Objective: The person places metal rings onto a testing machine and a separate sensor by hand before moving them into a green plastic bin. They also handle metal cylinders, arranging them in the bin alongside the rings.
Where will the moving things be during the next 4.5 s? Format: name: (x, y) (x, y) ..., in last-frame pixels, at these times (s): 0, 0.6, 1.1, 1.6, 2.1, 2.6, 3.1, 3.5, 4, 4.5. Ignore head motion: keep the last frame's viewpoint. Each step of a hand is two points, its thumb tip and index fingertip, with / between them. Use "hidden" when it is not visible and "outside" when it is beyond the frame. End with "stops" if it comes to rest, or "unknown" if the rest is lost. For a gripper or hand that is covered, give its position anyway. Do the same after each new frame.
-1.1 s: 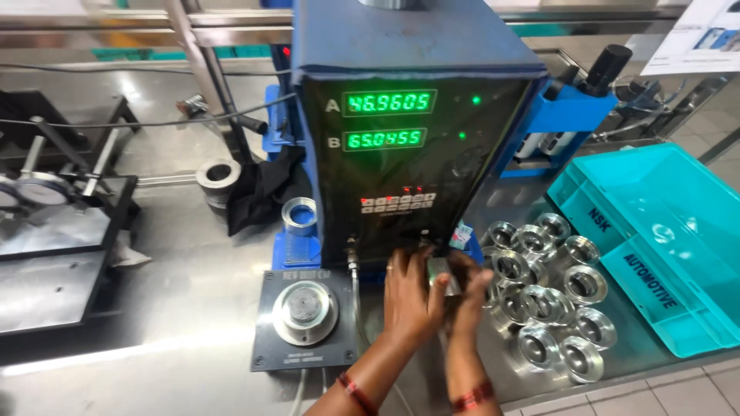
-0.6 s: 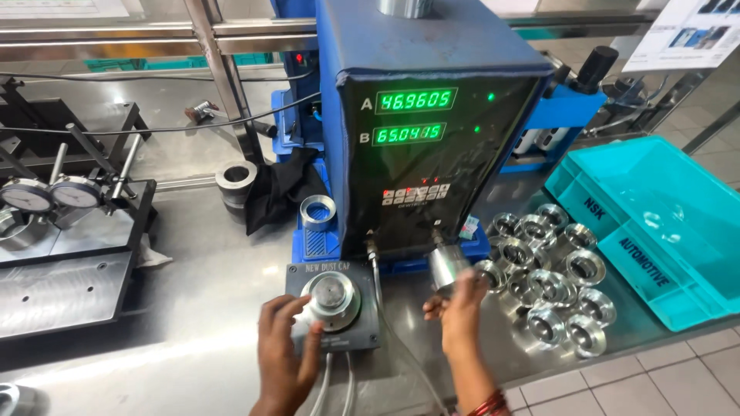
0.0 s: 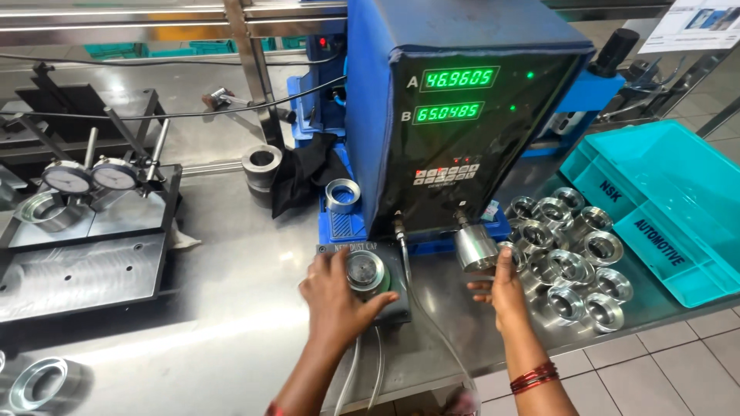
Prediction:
shiny metal ring: (363, 270) (366, 274) (366, 269) (260, 299) (232, 338) stops
shiny metal ring: (475, 247) (476, 248) (472, 290) (362, 265) (359, 277) (363, 272) (364, 271) (369, 230) (353, 273) (349, 282)
left hand: (390, 295)/(345, 249) (380, 303)/(353, 237) (380, 288)/(356, 227) (290, 310)/(246, 274) (283, 309)/(266, 284) (357, 291)/(340, 237) (388, 292)/(342, 246) (391, 247)/(368, 230) (296, 282)/(286, 270) (312, 275)/(305, 259)
right hand: (507, 252)/(485, 260) (468, 250)/(490, 238) (469, 284)/(467, 276) (348, 291)/(357, 238) (362, 312)/(380, 255) (482, 313)/(480, 299) (463, 315)/(460, 303) (380, 287)/(397, 222) (365, 296)/(337, 255) (356, 306)/(340, 257)

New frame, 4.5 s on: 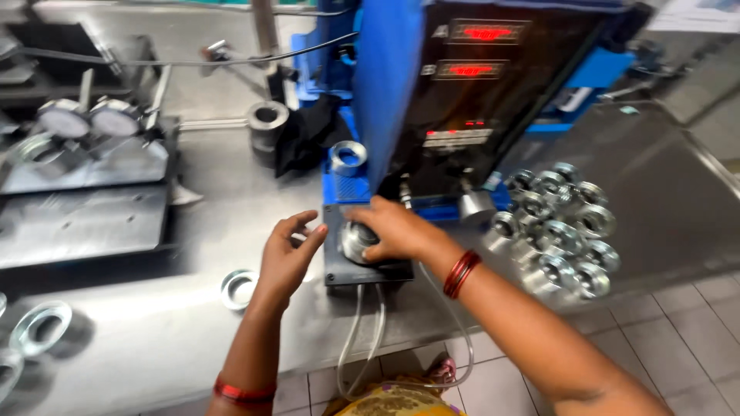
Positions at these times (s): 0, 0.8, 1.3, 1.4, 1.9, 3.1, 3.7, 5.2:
shiny metal ring: (361, 239) (375, 229) (374, 231) (372, 230) (367, 228) (249, 273) stops
shiny metal ring: (561, 237) (561, 237) (561, 237) (561, 237) (565, 235) (477, 221) (475, 221) hidden
left hand: (325, 231)/(316, 217) (399, 254)/(361, 206) (393, 245)/(358, 197) (394, 250)/(367, 196) (387, 252)/(370, 190) (279, 251)/(265, 233) (293, 227)/(287, 211) (330, 279)/(321, 269)
right hand: (367, 262)/(351, 215) (474, 277)/(489, 270) (474, 277)/(490, 268) (475, 277)/(492, 267) (553, 242)/(590, 225) (462, 227)/(504, 218) (481, 221)/(493, 212) (325, 215)/(312, 214)

